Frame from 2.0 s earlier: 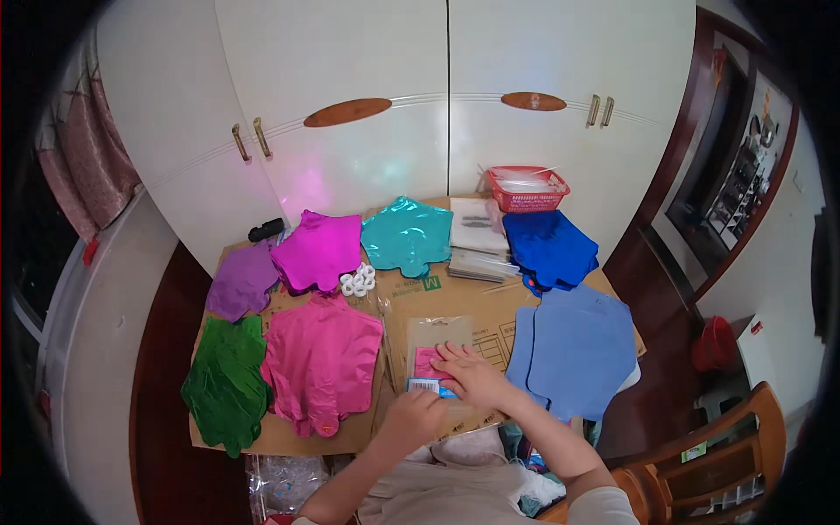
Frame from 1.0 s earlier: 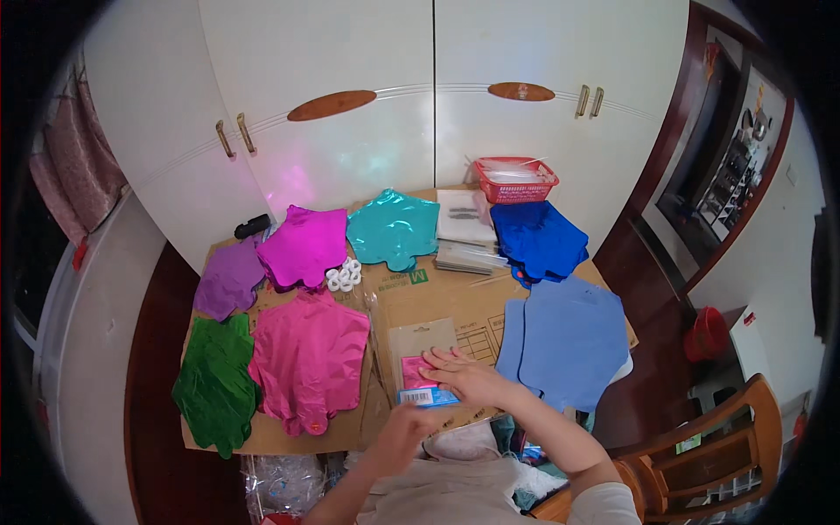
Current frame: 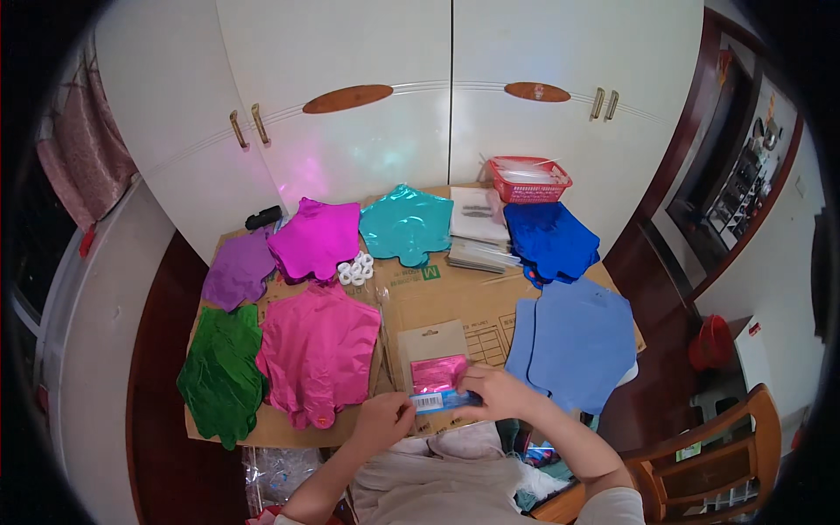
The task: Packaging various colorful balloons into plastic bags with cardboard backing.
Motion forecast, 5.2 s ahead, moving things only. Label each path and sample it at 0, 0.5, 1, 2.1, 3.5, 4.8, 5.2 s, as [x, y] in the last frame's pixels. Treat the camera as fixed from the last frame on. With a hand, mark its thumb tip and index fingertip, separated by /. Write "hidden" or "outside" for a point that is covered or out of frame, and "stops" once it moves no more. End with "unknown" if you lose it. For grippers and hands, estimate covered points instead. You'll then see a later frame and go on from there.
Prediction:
clear plastic balloon package with barcode: [436, 369] [437, 368] [443, 374] [555, 434] hidden hidden hidden
left hand: [413, 408]/[408, 408] [422, 400]/[398, 395] [414, 406]/[404, 404] [438, 485]/[440, 479] [261, 484]/[242, 478] [301, 402]/[293, 399] [317, 402]/[300, 370]
right hand: [462, 401]/[466, 393] [456, 398]/[472, 358] [463, 411]/[484, 365] [565, 448]/[575, 432] [308, 391]/[310, 383] [307, 386]/[314, 381] [341, 300]/[335, 298]

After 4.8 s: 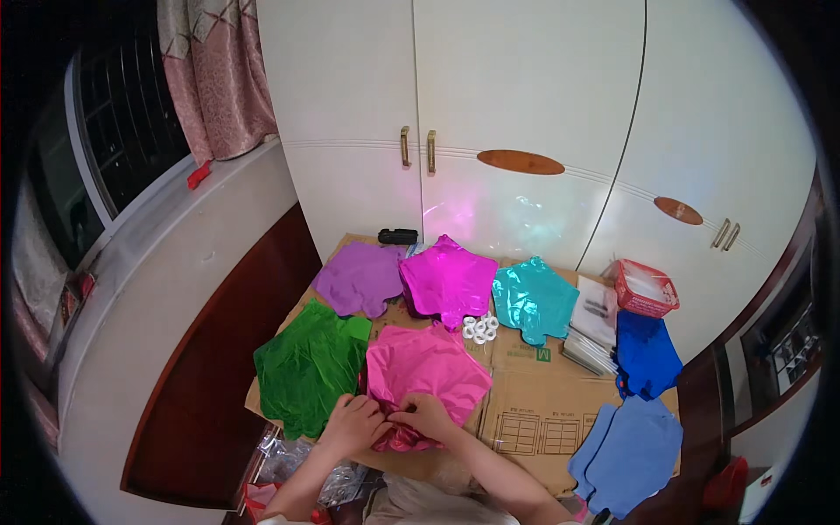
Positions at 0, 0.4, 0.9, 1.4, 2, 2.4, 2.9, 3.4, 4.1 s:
pink star foil balloon: [428, 378] [430, 390] [574, 324] [539, 416] stops
light blue star foil balloon: [634, 453] [634, 453] [634, 453] [634, 453] [641, 451] [644, 448] [658, 457] [743, 379] [645, 350]
left hand: [385, 427]/[377, 421] [398, 431]/[392, 396] [399, 436]/[401, 398] [493, 444]/[511, 421] [534, 457]/[551, 430] [589, 475]/[609, 458] [597, 470]/[606, 453] [597, 475]/[611, 456] [607, 463]/[617, 443]
right hand: [394, 413]/[402, 411] [465, 356]/[459, 351] [568, 376]/[572, 376] [494, 466]/[497, 446] [597, 475]/[602, 472] [599, 468]/[610, 472] [686, 459]/[688, 455] [733, 363]/[732, 354] [620, 358]/[627, 362]

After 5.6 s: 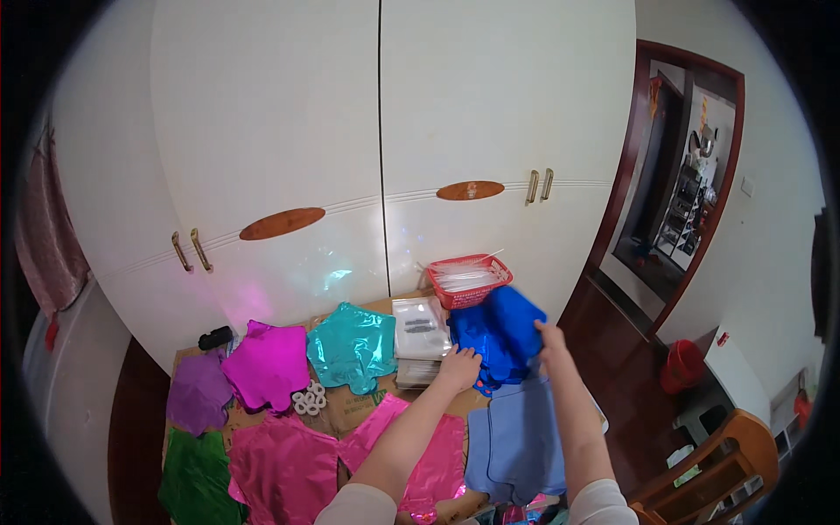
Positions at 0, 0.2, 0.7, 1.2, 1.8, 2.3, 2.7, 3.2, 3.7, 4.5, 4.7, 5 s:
light blue star foil balloon: hidden hidden [442, 268] [356, 344] [375, 323] [433, 190] [300, 317] [284, 356] [284, 354] [290, 350] [285, 351] hidden
dark blue star foil balloon: [512, 325] [575, 307] [409, 230] [301, 341] [322, 326] [409, 187] [240, 313] [228, 374] [229, 375] [234, 368] [229, 370] [251, 326]
teal star foil balloon: [352, 345] [352, 345] [352, 345] [352, 345] [343, 360] [405, 262] [328, 334] [302, 358] [294, 347] [311, 350] [308, 349] [302, 361]
magenta star foil balloon: [268, 364] [268, 364] [268, 364] [268, 364] [268, 364] [268, 364] [268, 364] [268, 364] [245, 352] [246, 351] [245, 354] [275, 360]
left hand: [476, 368]/[475, 359] [481, 369]/[480, 359] [448, 395]/[442, 375] [324, 414]/[317, 404] [341, 378]/[342, 371] [344, 378]/[343, 368] [266, 396]/[258, 390] [256, 413]/[249, 401] [260, 398]/[258, 389] [263, 402]/[261, 390] [270, 403]/[264, 390] [276, 405]/[264, 388]
right hand: [534, 319]/[531, 320] [605, 293]/[604, 295] [414, 308]/[413, 304] [339, 381]/[345, 378] [354, 342]/[359, 346] [418, 217]/[421, 211] [273, 360]/[277, 356] [271, 394]/[275, 390] [268, 392]/[276, 386] [275, 383]/[280, 382] [273, 383]/[278, 380] [295, 336]/[295, 336]

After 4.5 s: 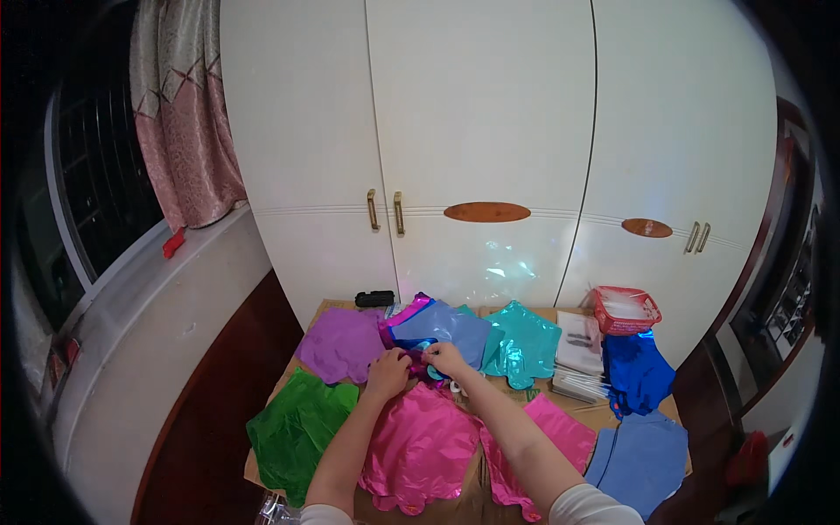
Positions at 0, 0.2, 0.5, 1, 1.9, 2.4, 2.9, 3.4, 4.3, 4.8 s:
light blue star foil balloon: [446, 331] [442, 330] hidden hidden [366, 345] [370, 344] [372, 306] [377, 244] [320, 445] [320, 440]
dark blue star foil balloon: [400, 332] [394, 333] [432, 299] [390, 318] [315, 351] [319, 346] hidden hidden [269, 454] [274, 438]
teal star foil balloon: [480, 336] [478, 334] [462, 343] [519, 270] [367, 344] [369, 343] [362, 343] [353, 379] [337, 449] [330, 456]
magenta star foil balloon: [400, 320] [398, 322] [423, 335] [513, 250] hidden hidden [412, 367] hidden hidden hidden
purple star foil balloon: [340, 344] [340, 344] [340, 344] [340, 344] [340, 344] [319, 339] [347, 330] [357, 217] [261, 450] [266, 437]
green star foil balloon: [295, 430] [295, 430] [295, 430] [295, 430] [295, 430] [295, 430] [295, 430] [295, 430] [295, 430] [293, 474]
left hand: [406, 372]/[408, 360] [412, 374]/[410, 361] [414, 377]/[408, 359] [419, 381]/[423, 353] [320, 393]/[314, 380] [328, 386]/[326, 370] [326, 381]/[330, 372] [316, 380]/[318, 363] [269, 480]/[269, 472] [295, 493]/[289, 481]
right hand: [421, 357]/[425, 357] [419, 356]/[424, 356] [456, 319]/[455, 319] [540, 246]/[534, 237] [342, 370]/[347, 370] [340, 368]/[349, 366] [383, 308]/[385, 308] [375, 281]/[373, 274] [311, 501]/[317, 494] [307, 484]/[316, 475]

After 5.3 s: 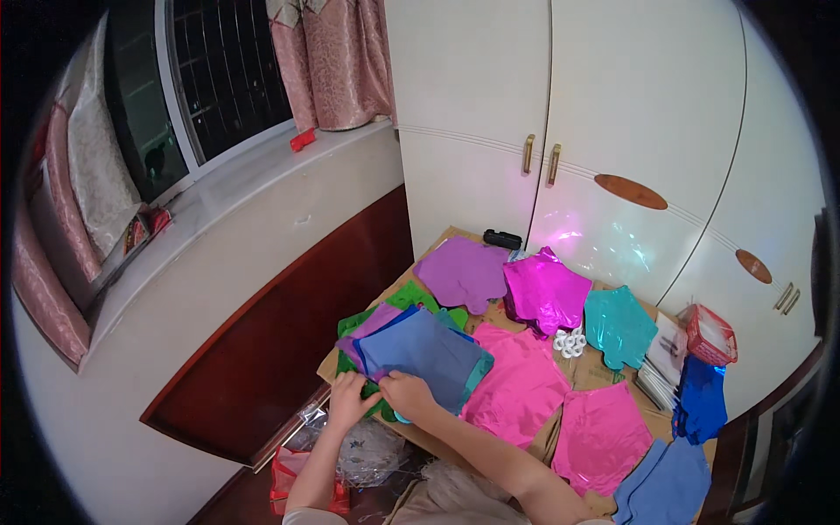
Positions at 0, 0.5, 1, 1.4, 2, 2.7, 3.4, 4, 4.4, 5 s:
pink star foil balloon: [602, 437] [602, 437] [602, 437] [602, 437] [642, 392] [644, 401] hidden hidden hidden hidden
light blue star foil balloon: [420, 357] [515, 364] [655, 359] [601, 445] [594, 445] [584, 449] [560, 465] [552, 484] [553, 481] [563, 487]
dark blue star foil balloon: [370, 339] [466, 331] [619, 306] [557, 416] [554, 413] [547, 415] [519, 426] [509, 446] [512, 444] [525, 450]
teal star foil balloon: [480, 367] [571, 384] [699, 393] [646, 467] [632, 408] hidden hidden hidden hidden hidden
purple star foil balloon: [364, 331] [456, 319] [610, 289] [564, 402] [566, 397] [584, 393] hidden hidden hidden hidden
green star foil balloon: [369, 374] [448, 312] [612, 316] [686, 394] [677, 390] [612, 399] [619, 413] [609, 419] [608, 422] hidden
left hand: [379, 395]/[366, 380] [380, 393]/[373, 371] [421, 398]/[418, 373] [535, 425]/[540, 420] [544, 395]/[544, 385] [527, 489]/[523, 489] [514, 501]/[526, 512] [487, 490]/[494, 493] [489, 501]/[485, 506] [516, 514]/[517, 516]
right hand: [381, 389]/[385, 384] [489, 299]/[487, 296] [633, 414]/[639, 393] [557, 496]/[563, 481] [622, 465]/[643, 448] [619, 432]/[642, 407] [596, 430]/[600, 409] [588, 418]/[587, 413] [589, 421]/[586, 417] [595, 425]/[594, 424]

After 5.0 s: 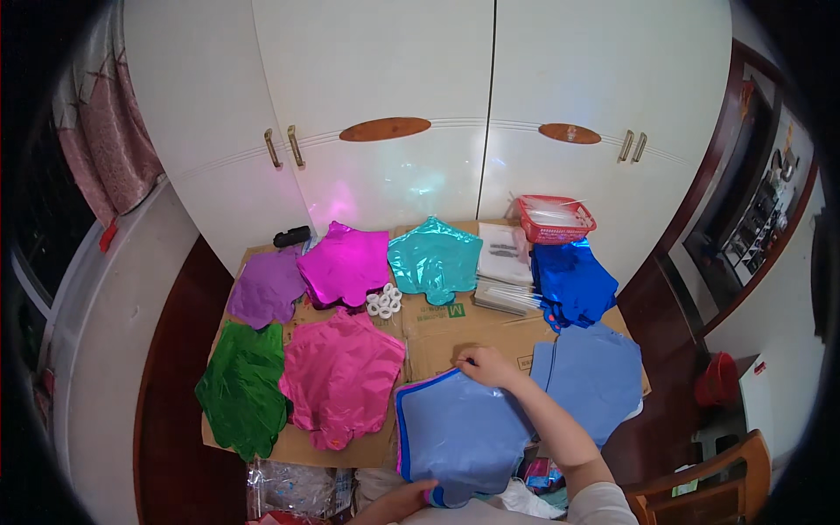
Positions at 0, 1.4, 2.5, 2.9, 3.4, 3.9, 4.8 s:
pink star foil balloon: hidden hidden hidden hidden hidden [474, 350] [473, 371]
light blue star foil balloon: [466, 434] [461, 414] [464, 379] [469, 374] [474, 376] [489, 377] [493, 385]
left hand: [438, 480]/[448, 477] [454, 457]/[471, 470] [471, 423]/[476, 429] [472, 423]/[480, 427] [430, 380]/[415, 372] [456, 386]/[447, 380] [450, 400]/[455, 352]
right hand: [457, 365]/[459, 363] [459, 343]/[464, 342] [457, 327]/[464, 311] [457, 378]/[457, 358] [457, 379]/[454, 358] [463, 374]/[464, 362] [471, 357]/[478, 358]

